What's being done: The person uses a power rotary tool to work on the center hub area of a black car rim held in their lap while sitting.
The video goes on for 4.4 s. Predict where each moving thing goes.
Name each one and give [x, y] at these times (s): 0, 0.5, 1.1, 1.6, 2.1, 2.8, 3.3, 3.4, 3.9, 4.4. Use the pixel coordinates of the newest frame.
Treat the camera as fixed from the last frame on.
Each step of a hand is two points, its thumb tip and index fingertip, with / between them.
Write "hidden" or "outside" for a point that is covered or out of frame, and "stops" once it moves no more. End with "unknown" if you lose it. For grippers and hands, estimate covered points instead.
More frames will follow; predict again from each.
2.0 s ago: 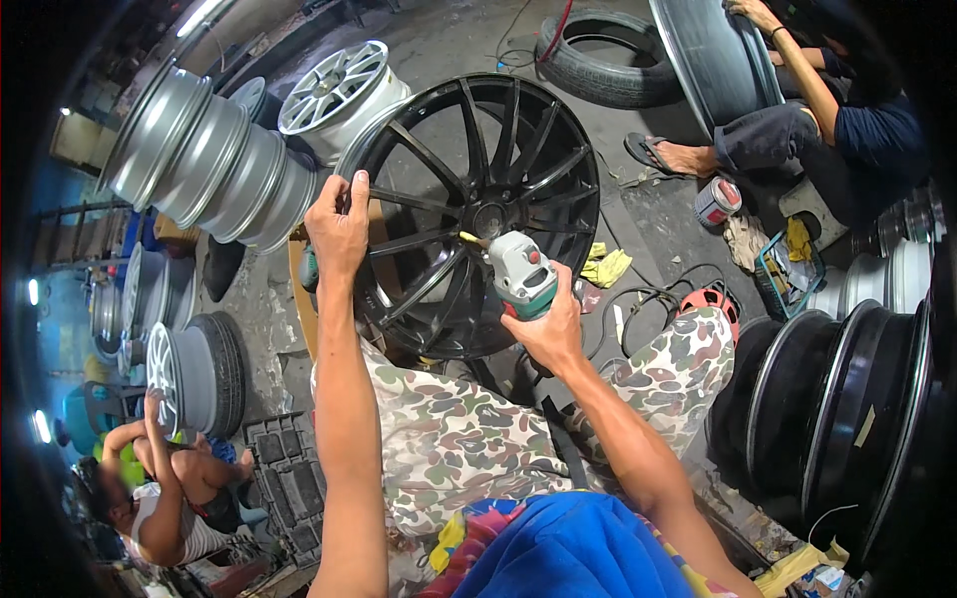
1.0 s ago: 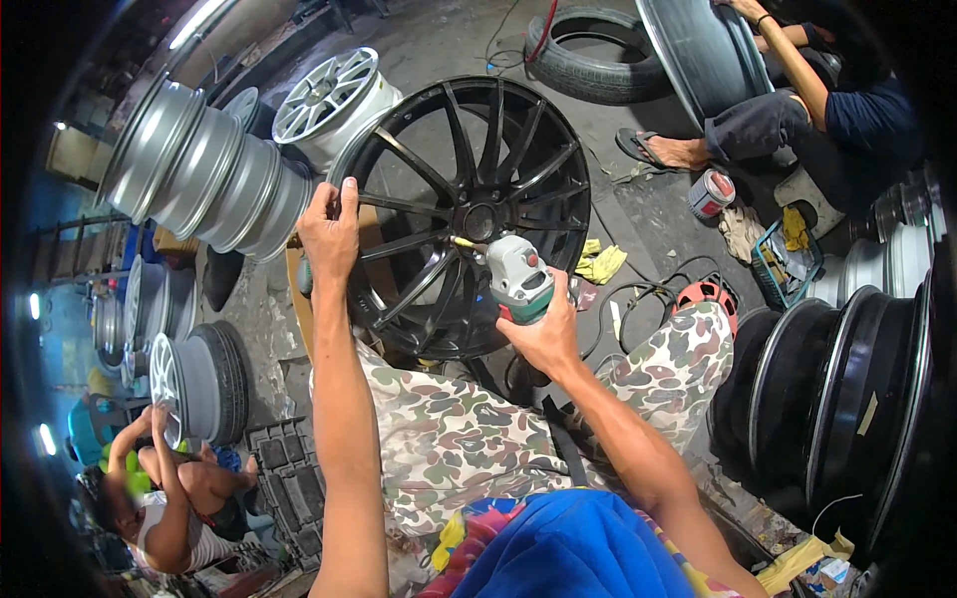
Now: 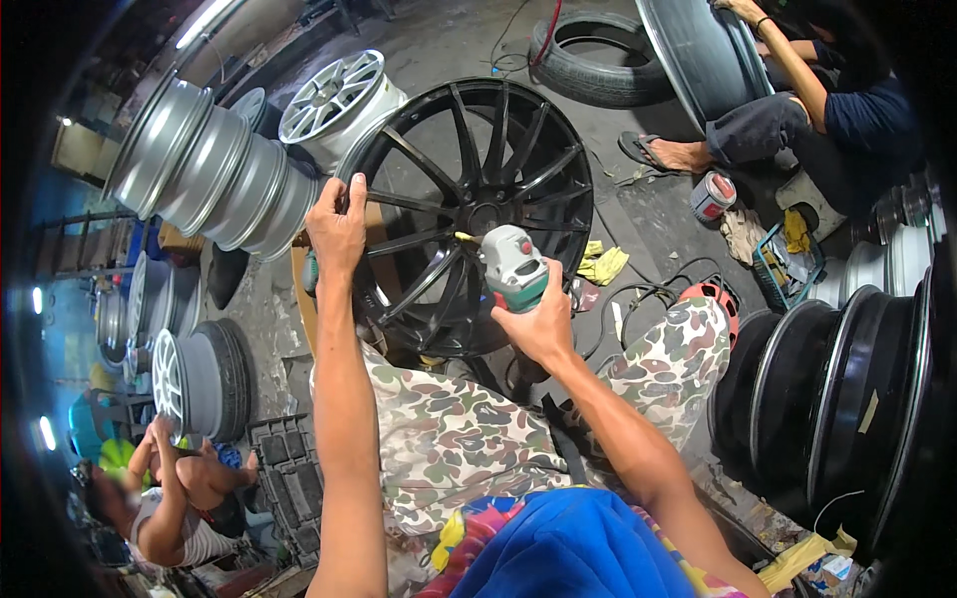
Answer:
green and grey power rotary tool: [516, 275] [573, 294] [563, 280] [552, 276] [561, 284] stops
left hand: [359, 176]/[342, 206] [354, 135]/[333, 151] [363, 158]/[339, 185] [375, 160]/[351, 186] [379, 156]/[352, 180] [375, 156]/[346, 182] stops
right hand: [496, 306]/[536, 260] [548, 316]/[591, 276] [542, 300]/[580, 266] [528, 295]/[568, 263] [534, 302]/[579, 270] stops

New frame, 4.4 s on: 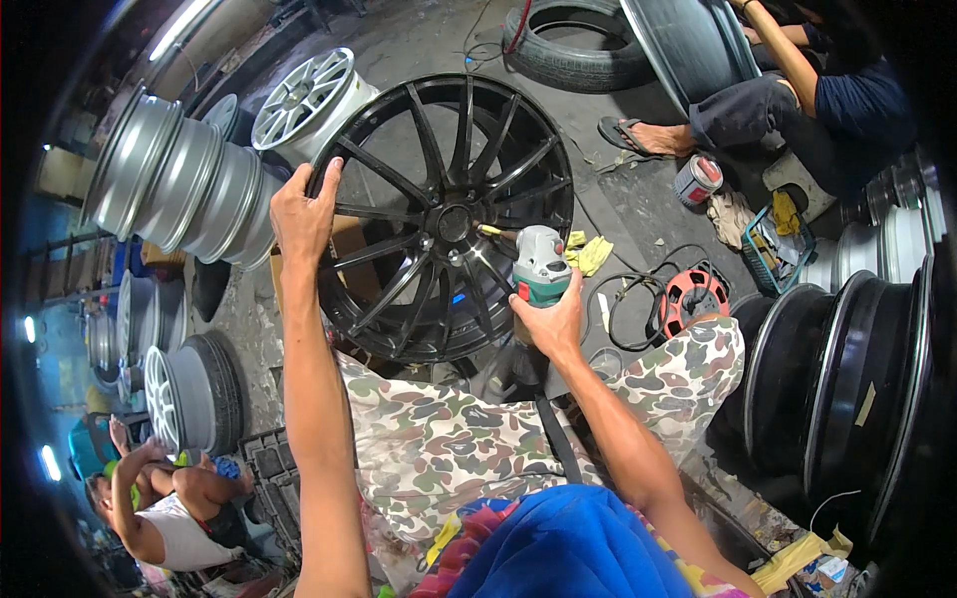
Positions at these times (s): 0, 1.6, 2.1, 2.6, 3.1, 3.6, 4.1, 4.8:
black multi-spoke car rim: hidden [446, 218] [446, 220] [448, 217] [465, 191] [456, 185] [443, 236] [444, 222]
green and grey power rotary tool: [541, 277] [540, 273] [543, 277] [550, 281] [603, 281] [610, 276] [607, 278] [566, 290]
right hand: [512, 297]/[558, 265] [514, 295]/[559, 259] [516, 297]/[559, 266] [522, 296]/[566, 268] [579, 287]/[614, 269] [584, 278]/[622, 260] [579, 282]/[618, 262] [545, 317]/[582, 274]

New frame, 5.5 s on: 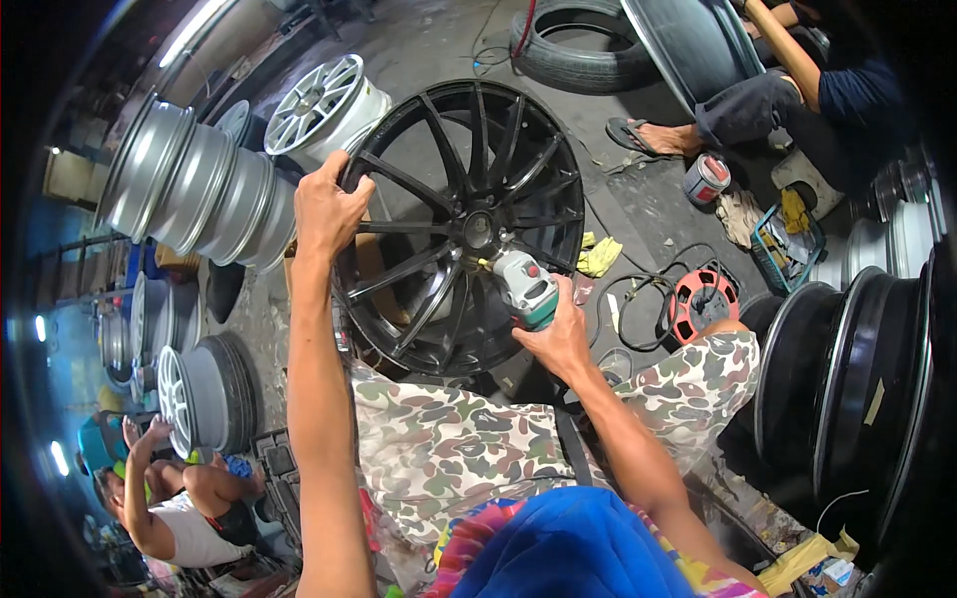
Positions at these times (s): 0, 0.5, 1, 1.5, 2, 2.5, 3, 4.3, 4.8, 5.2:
green and grey power rotary tool: [528, 293] [539, 296] [545, 304] [543, 307] [541, 309] [539, 302] [540, 308] [523, 300] stops
left hand: [365, 177]/[350, 174] [365, 180]/[347, 176] [353, 184]/[340, 177] [347, 188]/[328, 192] [347, 187]/[329, 192] [347, 188]/[329, 193] [346, 189]/[329, 193] [350, 190]/[333, 193] stops
right hand: [519, 327]/[550, 276] [521, 329]/[556, 282] [524, 335]/[561, 294] [521, 335]/[559, 296] [521, 339]/[558, 296] [517, 334]/[555, 294] [517, 339]/[556, 299] [509, 334]/[543, 287] stops

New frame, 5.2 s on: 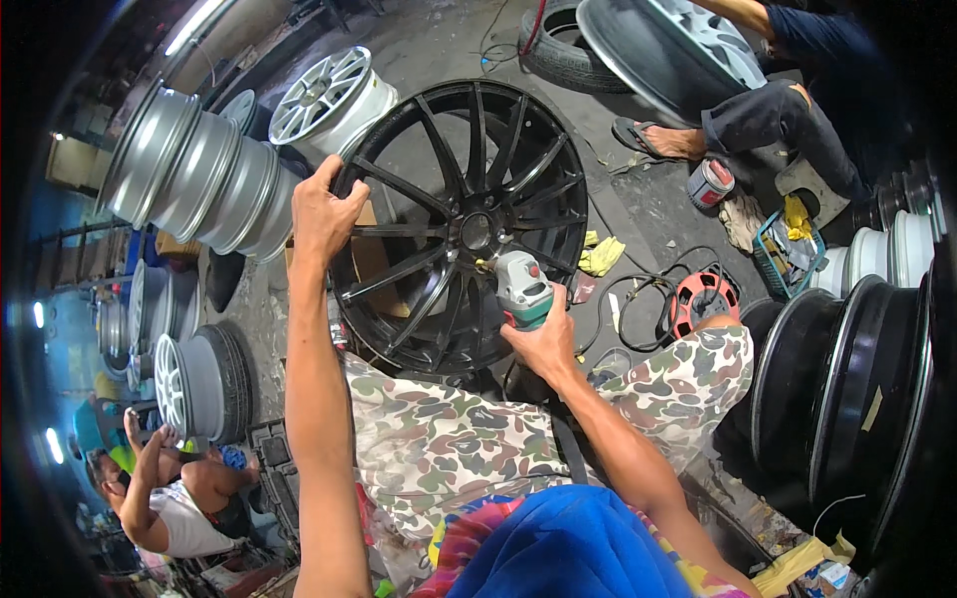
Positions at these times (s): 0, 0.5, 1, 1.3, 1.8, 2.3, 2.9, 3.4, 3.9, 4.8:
left hand: [358, 181]/[341, 179] [355, 181]/[337, 178] [351, 179]/[333, 181] [352, 179]/[333, 181] [348, 179]/[330, 182] [344, 182]/[325, 187] [344, 183]/[326, 186] [346, 180]/[326, 183] [342, 182]/[322, 188] [349, 180]/[329, 179]

